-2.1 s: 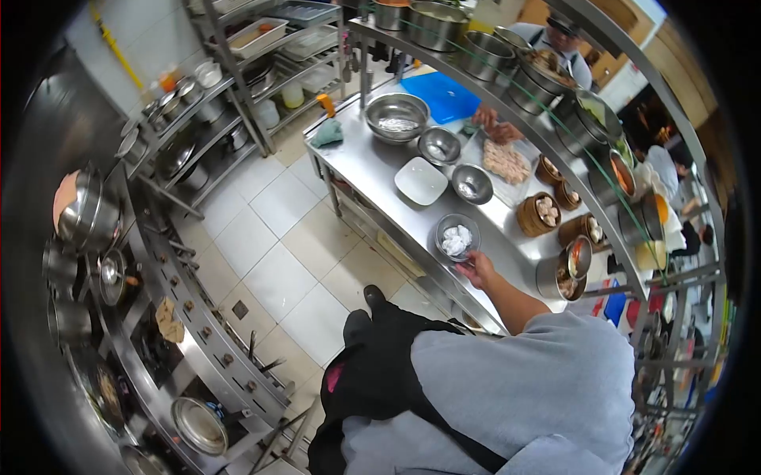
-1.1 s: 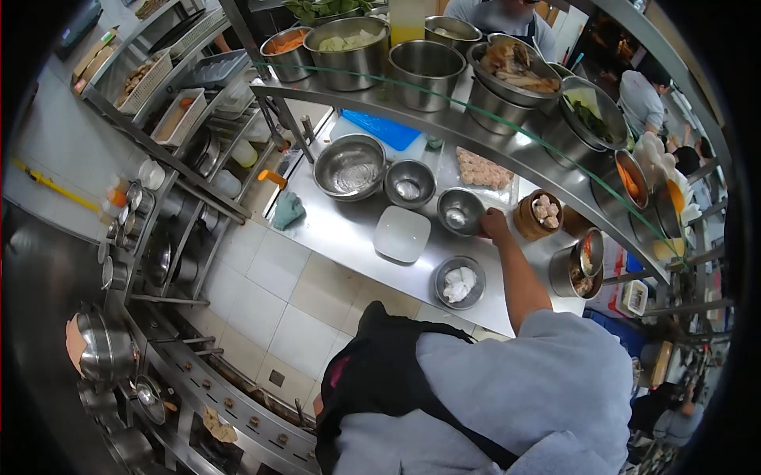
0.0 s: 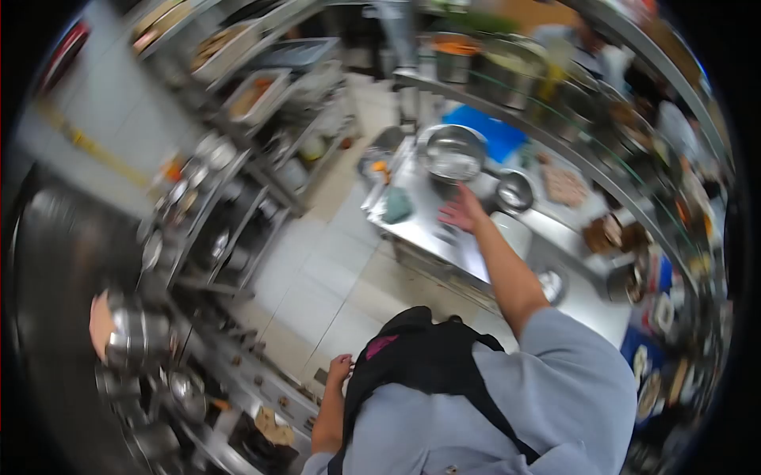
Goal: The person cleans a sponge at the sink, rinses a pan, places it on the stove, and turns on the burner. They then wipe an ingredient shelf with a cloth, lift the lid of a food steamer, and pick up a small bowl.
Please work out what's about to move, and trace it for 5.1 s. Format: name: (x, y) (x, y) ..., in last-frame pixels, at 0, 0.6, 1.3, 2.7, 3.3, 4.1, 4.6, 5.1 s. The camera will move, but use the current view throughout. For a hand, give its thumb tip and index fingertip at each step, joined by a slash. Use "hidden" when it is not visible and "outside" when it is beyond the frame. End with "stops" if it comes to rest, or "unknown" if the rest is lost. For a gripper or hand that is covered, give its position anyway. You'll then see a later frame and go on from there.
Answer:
teal cleaning cloth: (396, 205) (396, 205) hidden (263, 174) (163, 139) (224, 142) (216, 143) (223, 142)
left hand: (350, 357)/(352, 354) (340, 374)/(342, 371) (289, 298)/(291, 297) (241, 153)/(249, 149) (163, 141)/(165, 138) (217, 143)/(221, 137) stops
right hand: (457, 184)/(453, 198) (385, 284)/(393, 281) (320, 226)/(329, 223) (252, 156)/(255, 155) (218, 150)/(223, 152) (227, 142)/(229, 144) stops

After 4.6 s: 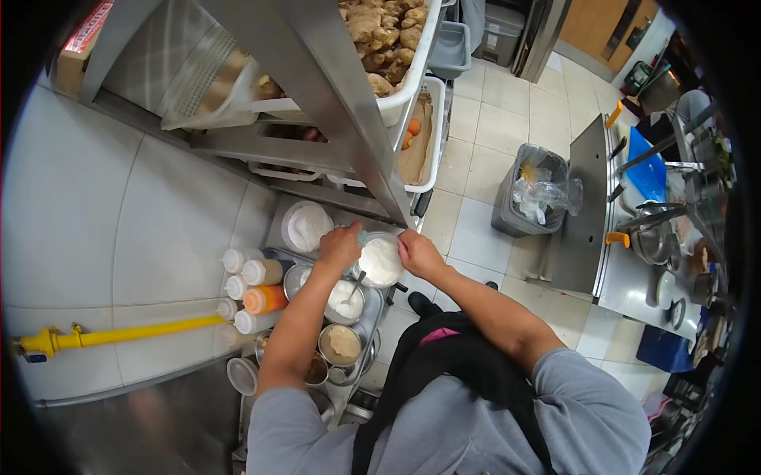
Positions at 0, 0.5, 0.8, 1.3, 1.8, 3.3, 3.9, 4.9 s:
teal cleaning cloth: (359, 236) (373, 232) (364, 230) (384, 234) (389, 232) (381, 239) (249, 206) (346, 228)
clear plastic tub of white powder: (379, 259) (381, 261) (382, 256) (384, 266) (387, 262) (614, 287) (626, 277) (626, 277)
clear plastic tub of white powder with scoop: (307, 226) (307, 226) (307, 226) (307, 226) (307, 226) (307, 226) (307, 226) (463, 267)
left hand: (359, 243)/(362, 230) (366, 235)/(372, 226) (362, 234)/(365, 224) (372, 234)/(380, 224) (378, 233)/(384, 221) (380, 239)/(377, 223) (249, 211)/(239, 201) (332, 230)/(333, 217)
right hand: (402, 243)/(403, 243) (398, 243)/(403, 242) (404, 244)/(409, 244) (399, 239)/(403, 238) (400, 236)/(399, 231) (615, 305)/(610, 300) (345, 240)/(354, 245) (485, 276)/(480, 277)

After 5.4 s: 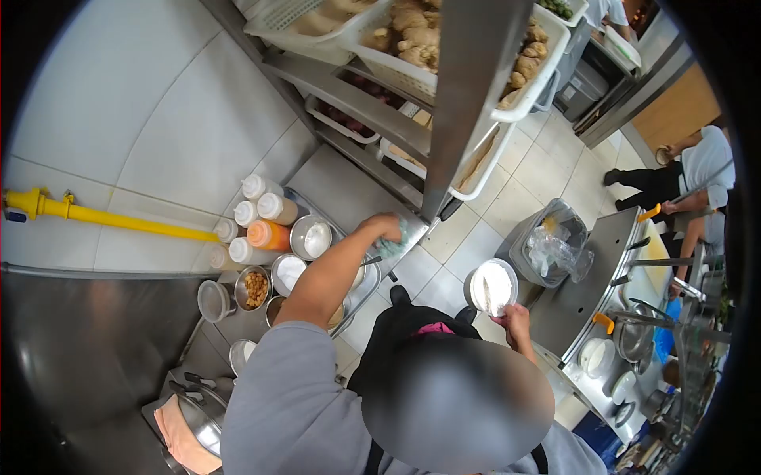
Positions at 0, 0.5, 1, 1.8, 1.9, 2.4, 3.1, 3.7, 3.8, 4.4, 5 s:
teal cleaning cloth: (392, 240) (410, 231) (386, 212) (407, 254) (427, 292) (448, 277) (413, 224) (348, 179) (343, 162) (320, 218) (448, 267)
clear plastic tub of white powder with scoop: (492, 286) (507, 303) (504, 308) (513, 303) (515, 302) (518, 304) (506, 294) (399, 228) (385, 218) (344, 183) (344, 183)
left hand: (392, 239)/(392, 229) (403, 235)/(406, 222) (382, 211)/(380, 203) (409, 265)/(401, 256) (421, 291)/(416, 278) (438, 281)/(430, 269) (415, 229)/(416, 219) (343, 171)/(343, 165) (337, 167)/(336, 157) (301, 231)/(298, 198) (445, 264)/(447, 250)
right hand: (506, 307)/(502, 307) (519, 322)/(514, 321) (518, 325)/(513, 325) (531, 315)/(526, 316) (532, 315)/(528, 316) (537, 315)/(533, 318) (525, 304)/(521, 307) (420, 240)/(417, 244) (404, 227)/(402, 231) (487, 300)/(485, 301) (590, 368)/(586, 364)

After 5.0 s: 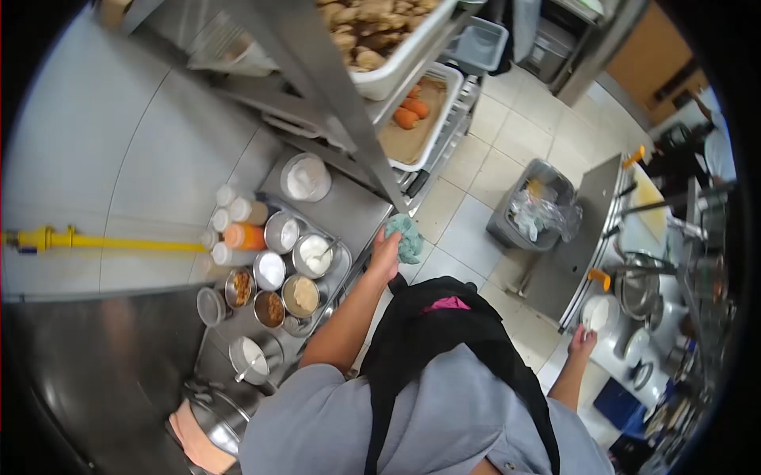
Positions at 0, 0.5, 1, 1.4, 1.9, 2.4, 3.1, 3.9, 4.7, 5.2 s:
teal cleaning cloth: (404, 237) (362, 198) (414, 286) (434, 282) (585, 313) (585, 346) (589, 322) stops
clear plastic tub of white powder: (598, 313) (529, 276) (346, 214) (362, 209) hidden hidden hidden hidden hidden hidden
left hand: (403, 236)/(404, 223) (364, 205)/(354, 191) (408, 295)/(412, 280) (438, 273)/(442, 264) (584, 321)/(595, 308) (579, 344)/(587, 354) (603, 353)/(612, 347) (542, 413)/(543, 409) outside (511, 443)/(513, 439)
right hand: (594, 330)/(589, 327) (545, 299)/(545, 300) (373, 223)/(376, 224) (448, 274)/(449, 266) (531, 400)/(527, 402) (453, 426)/(452, 425) (438, 403)/(435, 399) outside outside outside

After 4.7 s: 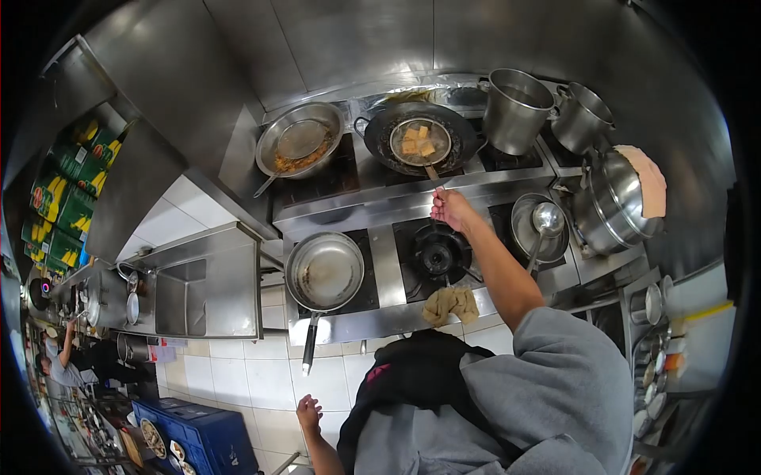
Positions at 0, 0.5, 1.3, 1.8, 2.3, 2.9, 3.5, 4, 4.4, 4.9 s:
domed steel steamer lid with peach cloth: (633, 190) (633, 190) (633, 190) (629, 184) (639, 177) (660, 170) (639, 183) (630, 186) (632, 192) (638, 194)
left hand: (313, 400)/(311, 396) (401, 425)/(400, 425) (460, 428)/(458, 425) (496, 420)/(492, 419) (540, 363)/(535, 360) (514, 395)/(510, 395) (529, 395)/(525, 395) (529, 405)/(525, 405) (530, 397)/(525, 396) (524, 421)/(522, 419)
right hand: (438, 189)/(436, 196) (438, 181)/(436, 188) (554, 280)/(545, 284) (658, 173)/(658, 167) (672, 165)/(669, 165) (687, 156)/(684, 158) (666, 163)/(663, 158) (655, 166)/(653, 162) (657, 173)/(655, 165) (575, 344)/(568, 342)

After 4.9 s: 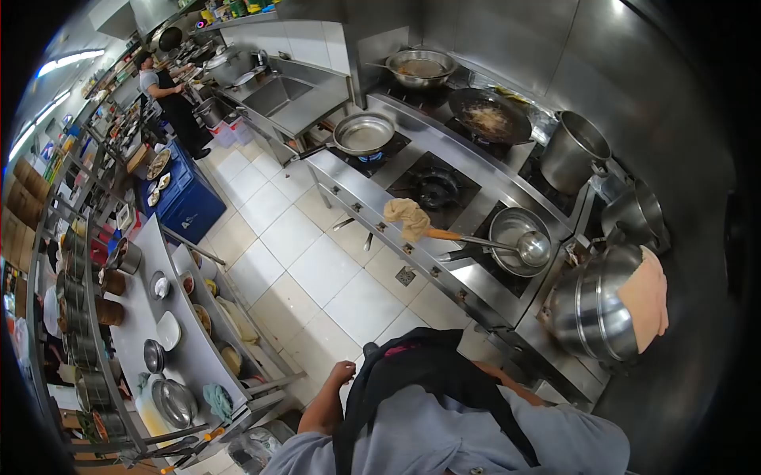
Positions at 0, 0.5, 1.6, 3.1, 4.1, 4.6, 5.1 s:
steel frying pan with black handle: (364, 133) (364, 133) (364, 133) (353, 133) (342, 134) stops
left hand: (355, 366)/(356, 366) (312, 369)/(315, 368) (266, 302)/(268, 303) (245, 316)/(249, 317) (180, 323)/(185, 321) (173, 331)/(176, 328) (179, 323)/(180, 320)
right hand: (459, 371)/(458, 367) (437, 340)/(436, 344) (312, 153)/(315, 166) (337, 160)/(334, 167) (262, 253)/(265, 255) (254, 258)/(257, 262) (283, 262)/(289, 260)

